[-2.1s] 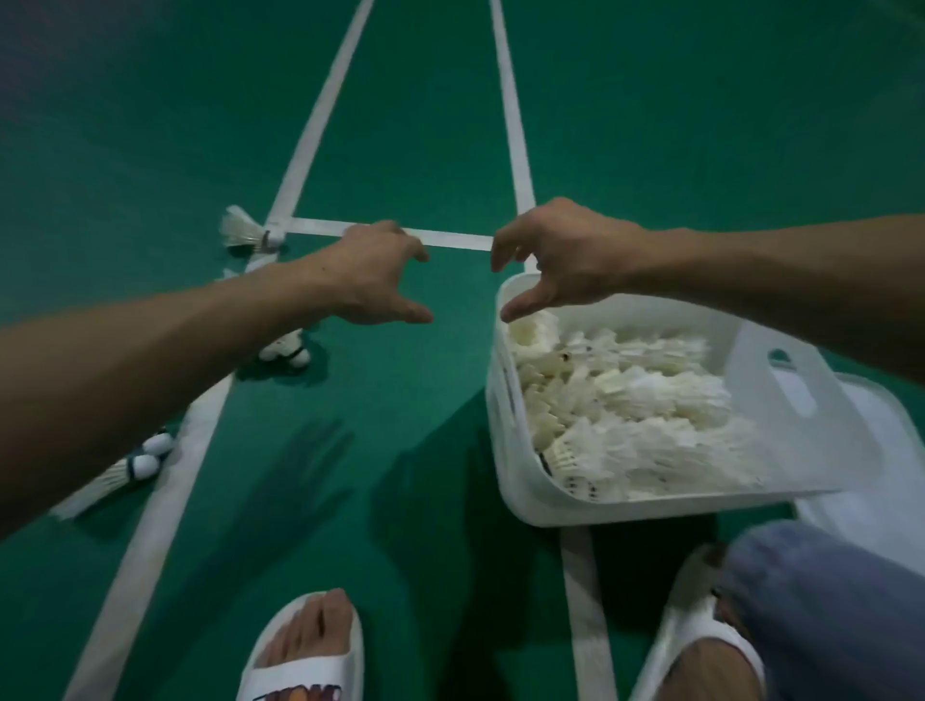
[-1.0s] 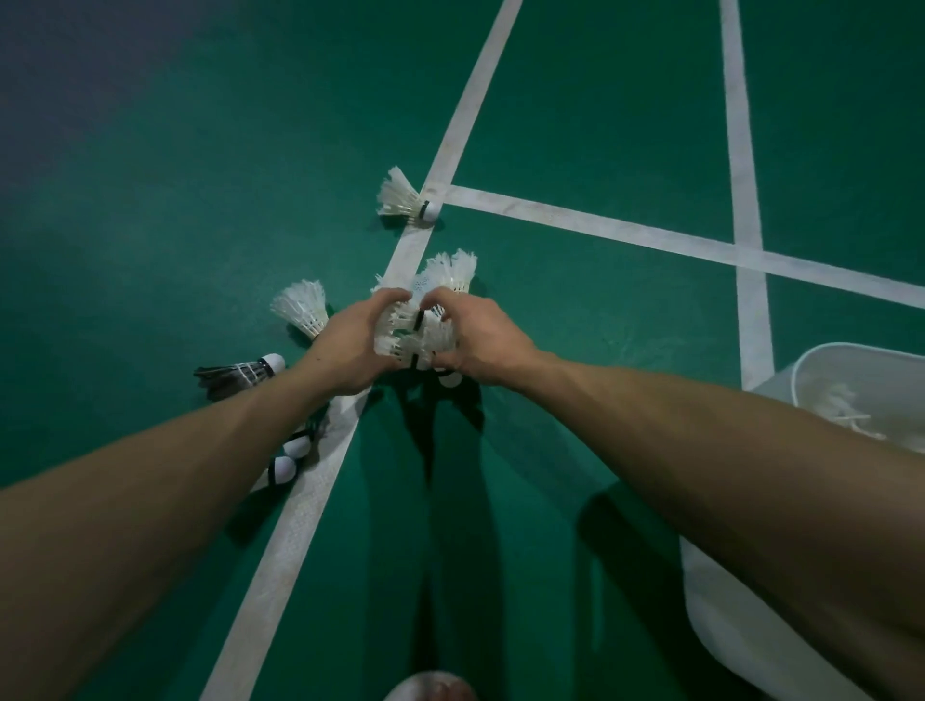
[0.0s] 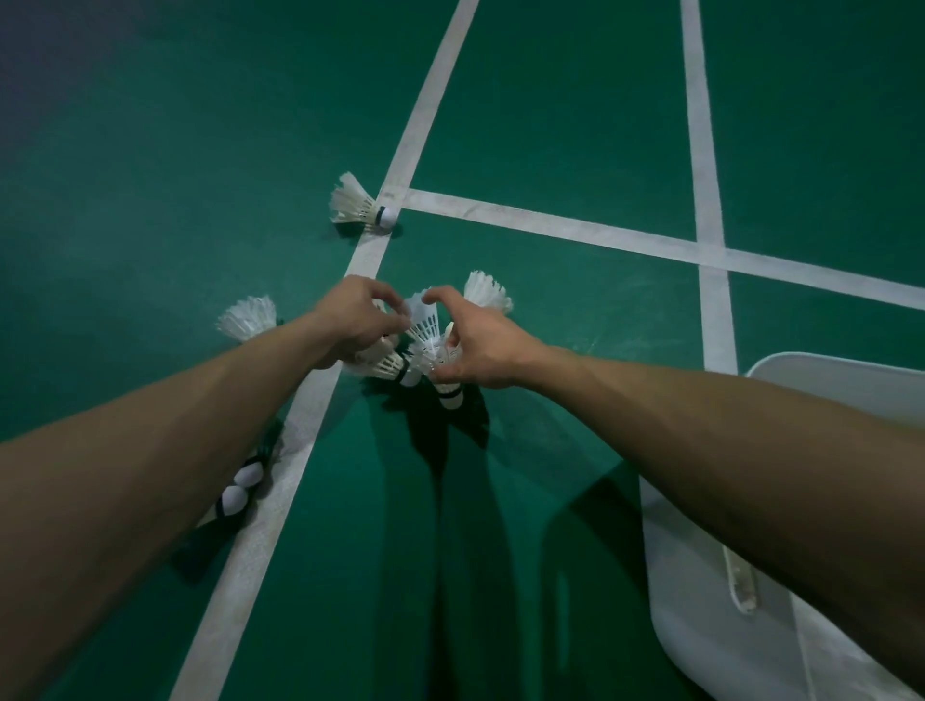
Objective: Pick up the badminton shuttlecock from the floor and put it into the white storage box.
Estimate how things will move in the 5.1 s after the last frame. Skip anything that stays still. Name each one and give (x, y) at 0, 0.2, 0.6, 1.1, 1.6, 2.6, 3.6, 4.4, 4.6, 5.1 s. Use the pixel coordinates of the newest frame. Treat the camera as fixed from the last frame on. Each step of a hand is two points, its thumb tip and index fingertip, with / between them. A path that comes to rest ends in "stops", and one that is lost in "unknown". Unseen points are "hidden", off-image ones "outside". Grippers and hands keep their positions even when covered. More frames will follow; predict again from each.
white feather shuttlecock with black band: (444, 373) (448, 372) (500, 363) (839, 341) outside (830, 441) (798, 448) (798, 448) (798, 448) hidden
white plastic shuttlecock with green band: (419, 318) (418, 317) (436, 302) (725, 258) outside outside outside outside outside outside
white feather shuttlecock with black band: (382, 309) (382, 298) (385, 272) (625, 209) (919, 275) (798, 271) outside (851, 318) (823, 304) (919, 399)
white feather shuttlecock with black band: (384, 364) (395, 363) (414, 349) (730, 355) outside outside outside outside outside outside
left hand: (411, 322)/(409, 317) (410, 322)/(402, 324) (417, 322)/(411, 319) (646, 288)/(638, 290) (907, 354)/(915, 355) (802, 339)/(792, 347) outside/(912, 367) (850, 373)/(859, 319) (811, 350)/(828, 302) (909, 449)/(919, 394)
right hand: (426, 377)/(424, 295) (423, 381)/(424, 292) (473, 353)/(453, 256) (807, 305)/(783, 202) outside (823, 456)/(809, 422) outside (894, 401)/outside (866, 407)/outside outside

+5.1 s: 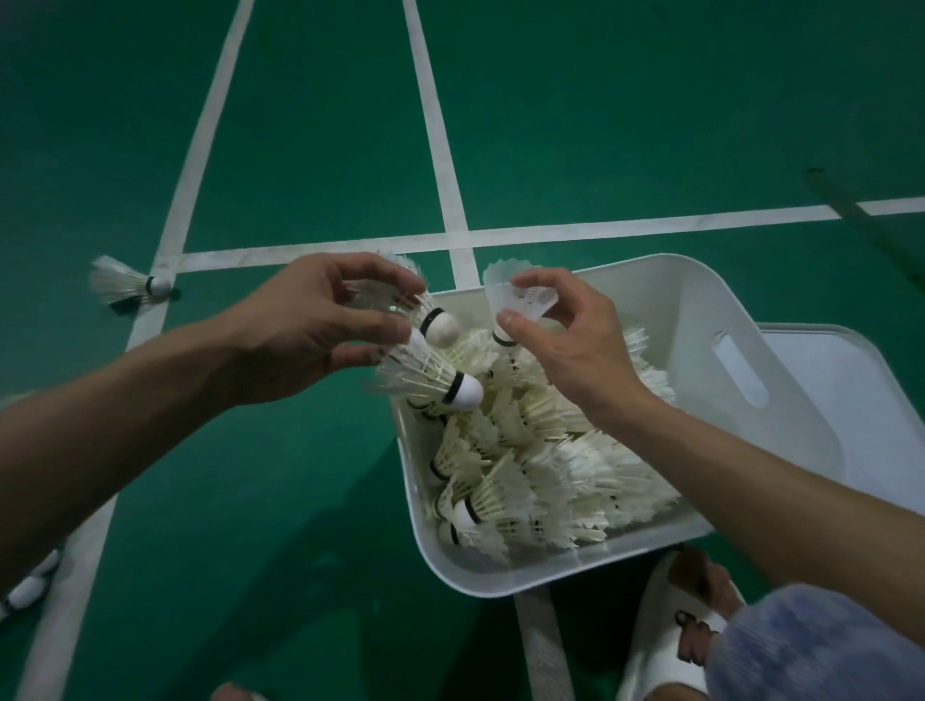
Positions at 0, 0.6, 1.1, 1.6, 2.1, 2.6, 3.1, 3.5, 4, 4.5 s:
white plastic shuttlecock with green band: (516, 298) (528, 299) (488, 341) (493, 346) (509, 352) (529, 358) (557, 368) stops
white feather shuttlecock with black band: (409, 301) (393, 297) (405, 299) (412, 319) (475, 329) (479, 325) (561, 330) (545, 333) (612, 299) (534, 319)
white feather shuttlecock with black band: (428, 374) (412, 369) (420, 372) (422, 390) (461, 409) (460, 411) (460, 411) (446, 436) (437, 417) (432, 424)
left hand: (404, 334)/(423, 297) (384, 329)/(407, 292) (397, 333)/(421, 292) (402, 365)/(421, 317) (440, 379)/(491, 318) (458, 379)/(510, 309) (456, 373)/(504, 247) (476, 412)/(546, 312) (464, 384)/(503, 326) (459, 394)/(516, 328)
right hand: (498, 310)/(510, 283) (514, 303)/(537, 242) (470, 357)/(494, 295) (475, 386)/(485, 303) (478, 375)/(493, 312) (492, 366)/(497, 277) (570, 367)/(585, 262) (560, 374)/(568, 289) (594, 322)/(624, 291) (538, 333)/(545, 338)

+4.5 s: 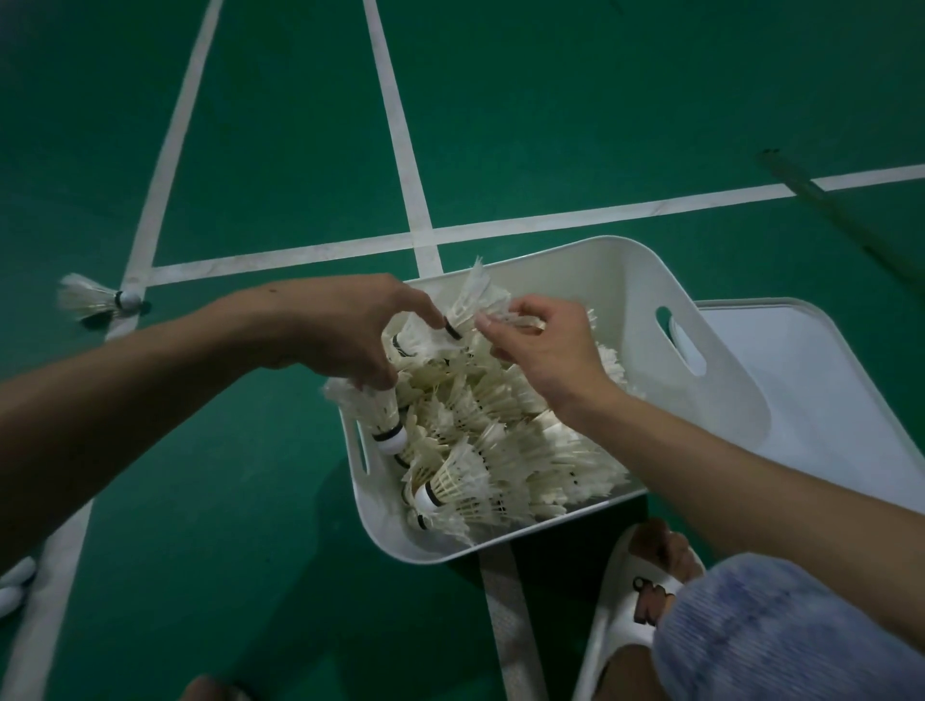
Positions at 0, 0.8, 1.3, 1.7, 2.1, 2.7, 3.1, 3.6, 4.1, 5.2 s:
white feather shuttlecock with black band: (474, 306) (438, 332) (443, 337) (448, 339) (448, 339) (448, 339) (448, 339) hidden hidden hidden
white feather shuttlecock with black band: (373, 412) (373, 416) (378, 425) (378, 409) (436, 375) (566, 313) (528, 305) (485, 310) (468, 328) (456, 323)
left hand: (397, 381)/(453, 316) (391, 400)/(449, 297) (393, 406)/(463, 313) (381, 385)/(436, 295) (447, 357)/(470, 300) (445, 391)/(487, 298) (414, 369)/(468, 305) (423, 366)/(457, 277) (440, 361)/(474, 282) (417, 370)/(448, 281)
right hand: (477, 320)/(487, 324) (456, 358)/(445, 337) (453, 356)/(462, 310) (458, 342)/(469, 303) (443, 418)/(435, 325) (537, 326)/(554, 276) (514, 303)/(516, 264) (470, 310)/(487, 259) (478, 324)/(477, 287) (472, 325)/(471, 270)

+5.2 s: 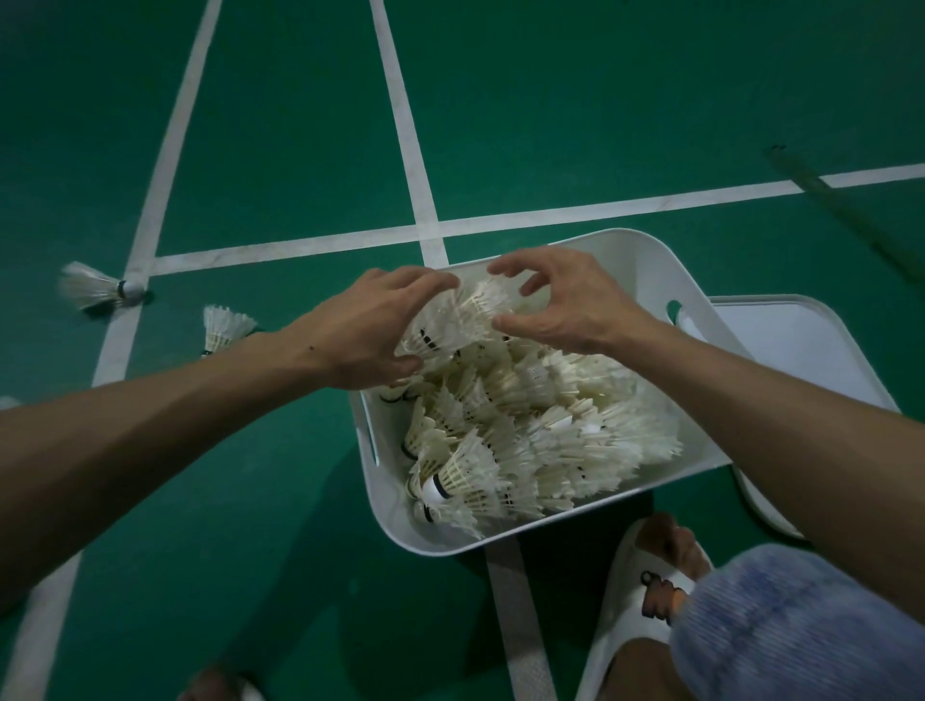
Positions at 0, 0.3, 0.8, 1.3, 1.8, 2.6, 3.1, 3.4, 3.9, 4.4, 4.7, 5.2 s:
white feather shuttlecock with black band: (224, 330) (224, 330) (224, 330) (224, 330) (223, 351) (234, 331) (248, 275) (372, 203) (563, 261) (550, 288) (530, 312) (522, 303)
white feather shuttlecock with black band: hidden hidden hidden outside (13, 421) (98, 333) (152, 289) (226, 213) (378, 324) (409, 389) (415, 374) (408, 378)
white feather shuttlecock with green band: (100, 286) (100, 286) (100, 286) (100, 286) (100, 286) (105, 284) (177, 245) (273, 146) (451, 265) (470, 372) (468, 359) (466, 360)
left hand: (432, 360)/(464, 271) (430, 341)/(442, 272) (243, 350)/(240, 300) (83, 411)/(74, 372) (53, 437)/(43, 386) (114, 309)/(99, 271) (177, 266)/(164, 238) (272, 179)/(257, 143) (415, 290)/(441, 240) (452, 381)/(507, 304) (452, 371)/(504, 304) (452, 372)/(498, 305)
right hand: (488, 316)/(486, 260) (484, 304)/(485, 260) (326, 309)/(319, 268) (228, 353)/(207, 310) (227, 360)/(177, 333) (239, 335)/(201, 302) (250, 286)/(237, 256) (370, 226)/(364, 183) (561, 291)/(563, 237) (550, 313)/(547, 256) (517, 343)/(514, 280) (512, 334)/(508, 261)

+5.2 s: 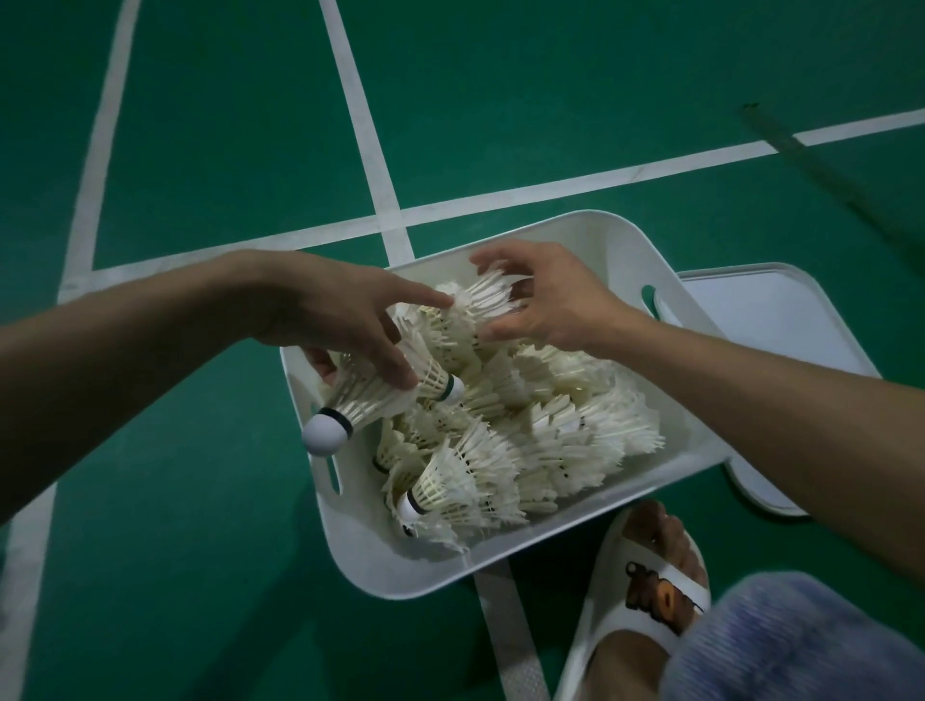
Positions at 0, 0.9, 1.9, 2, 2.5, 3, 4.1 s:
white feather shuttlecock with black band: (356, 403) (424, 438) (414, 394) (413, 393) (405, 389) (410, 385) (602, 320)
white feather shuttlecock with green band: (426, 370) (491, 386) (581, 262) (563, 268) (513, 299) (512, 295) hidden
left hand: (411, 385)/(458, 304) (479, 411)/(525, 315) (475, 356)/(506, 281) (475, 357)/(506, 280) (467, 354)/(494, 284) (473, 346)/(502, 268) (511, 360)/(556, 263)
right hand: (476, 335)/(468, 255) (511, 420)/(504, 351) (560, 272)/(570, 227) (550, 271)/(567, 229) (517, 294)/(506, 256) (530, 277)/(532, 243) (579, 344)/(571, 278)

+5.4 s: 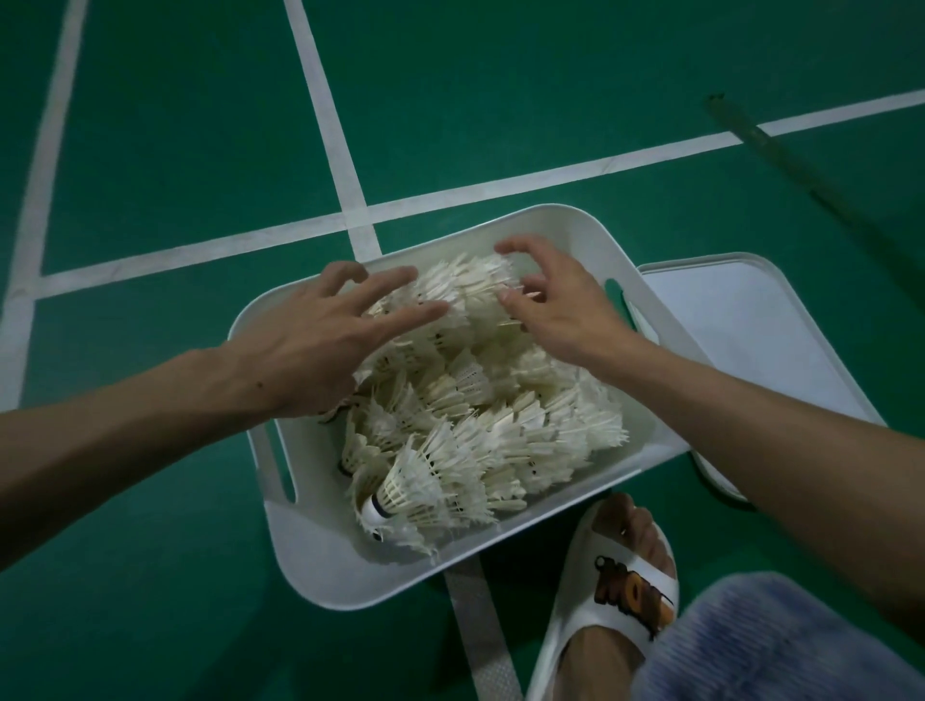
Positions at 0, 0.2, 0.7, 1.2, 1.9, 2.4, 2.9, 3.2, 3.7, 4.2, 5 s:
white feather shuttlecock with black band: (487, 286) (481, 287) (460, 299) (460, 299) (460, 299) hidden hidden hidden hidden hidden hidden
black feather shuttlecock: hidden hidden hidden hidden hidden outside outside outside outside outside (21, 295)
frayed white feather shuttlecock: hidden hidden hidden hidden outside outside outside outside (11, 577) (66, 544) (355, 241)
white feather shuttlecock with black band: hidden hidden hidden hidden outside outside outside outside outside outside (74, 375)
left hand: (361, 356)/(451, 290) (361, 343)/(452, 286) (363, 354)/(455, 294) (329, 382)/(424, 306) (326, 374)/(361, 266) outside outside outside outside outside (59, 447)/(60, 288)
right hand: (495, 283)/(493, 239) (495, 307)/(489, 251) (492, 324)/(476, 228) (478, 324)/(463, 271) (418, 329)/(406, 256) (14, 501)/outside outside outside outside outside (302, 305)/(310, 227)

